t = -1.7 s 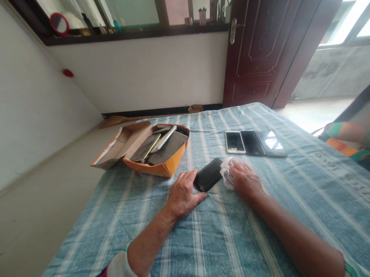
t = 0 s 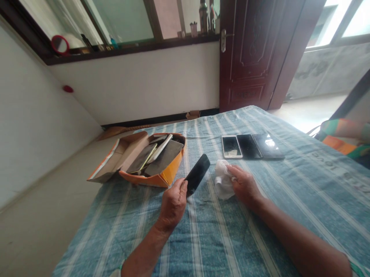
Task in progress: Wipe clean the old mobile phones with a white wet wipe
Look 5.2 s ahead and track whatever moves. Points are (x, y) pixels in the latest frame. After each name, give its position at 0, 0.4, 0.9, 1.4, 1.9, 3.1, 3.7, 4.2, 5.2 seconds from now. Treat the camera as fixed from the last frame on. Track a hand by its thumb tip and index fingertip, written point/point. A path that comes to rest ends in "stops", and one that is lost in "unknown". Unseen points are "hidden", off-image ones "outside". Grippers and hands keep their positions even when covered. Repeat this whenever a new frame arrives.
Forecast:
black smartphone: (197, 175) (205, 186) (206, 186) (212, 178) (202, 188) (207, 184) (219, 169) (224, 158) (231, 143)
white wet wipe: (224, 179) (225, 179) (228, 177) (201, 190) (212, 182) (236, 190) (234, 190) (234, 191) (235, 195)
left hand: (186, 182)/(189, 182) (192, 185)/(193, 196) (202, 199)/(197, 184) (195, 203)/(196, 179) (200, 204)/(197, 181) (199, 200)/(197, 182) (212, 180)/(206, 177) unknown
right hand: (235, 180)/(222, 170) (236, 179)/(223, 168) (238, 177)/(225, 165) (201, 203)/(194, 197) (216, 184)/(209, 178) (244, 190)/(232, 181) (243, 189)/(232, 185) (242, 188)/(231, 185) (246, 189)/(232, 183)

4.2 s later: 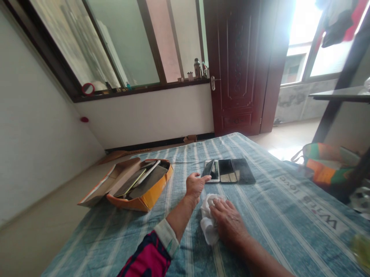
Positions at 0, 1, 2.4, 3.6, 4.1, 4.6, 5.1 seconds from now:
black smartphone: (200, 184) (211, 170) (206, 173) stops
white wet wipe: (209, 219) (211, 223) (215, 224) (215, 224) (215, 225) (215, 224) (227, 208)
yellow-backed smartphone: (135, 181) (135, 181) (135, 181) (135, 182) (124, 178) (160, 182) (199, 206)
right hand: (216, 214)/(208, 211) (221, 216)/(210, 210) (229, 222)/(214, 213) (229, 222)/(214, 215) (227, 222)/(213, 214) (228, 221)/(213, 213) (238, 207)/(228, 198)

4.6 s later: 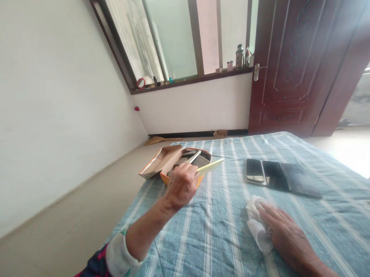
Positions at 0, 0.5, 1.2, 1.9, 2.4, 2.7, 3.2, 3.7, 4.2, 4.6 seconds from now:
white wet wipe: (258, 222) (274, 210) (282, 207) (258, 201) (252, 201) (250, 200) (245, 205) (244, 199) (245, 200) (244, 204)
yellow-backed smartphone: (208, 167) (245, 200) (245, 206) (241, 208) (240, 210) (242, 208) (245, 206) (242, 208) (243, 207) (245, 205)
left hand: (197, 172)/(197, 175) (232, 214)/(238, 210) (229, 214)/(228, 201) (237, 229)/(230, 200) (236, 226)/(229, 198) (234, 225)/(229, 199) (234, 221)/(228, 198) (235, 225)/(229, 198) (235, 224)/(229, 198) (235, 222)/(229, 198)
right hand: (276, 225)/(256, 210) (291, 213)/(275, 200) (300, 212)/(283, 193) (268, 214)/(252, 200) (261, 217)/(242, 203) (255, 218)/(236, 205) (240, 220)/(227, 216) (254, 213)/(240, 201) (253, 213)/(236, 206) (246, 217)/(231, 210)

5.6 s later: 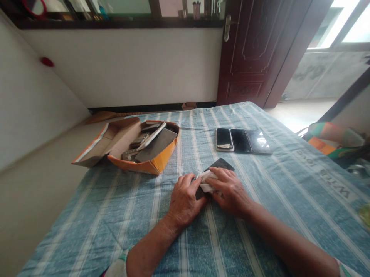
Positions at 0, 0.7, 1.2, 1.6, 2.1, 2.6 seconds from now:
white wet wipe: (207, 181) (203, 182) (203, 183) (221, 169) (202, 176) (202, 176)
right hand: (210, 190)/(204, 184) (206, 185)/(206, 188) (206, 189)/(207, 195) (226, 173)/(224, 179) (204, 184)/(204, 187) (206, 184)/(203, 186)

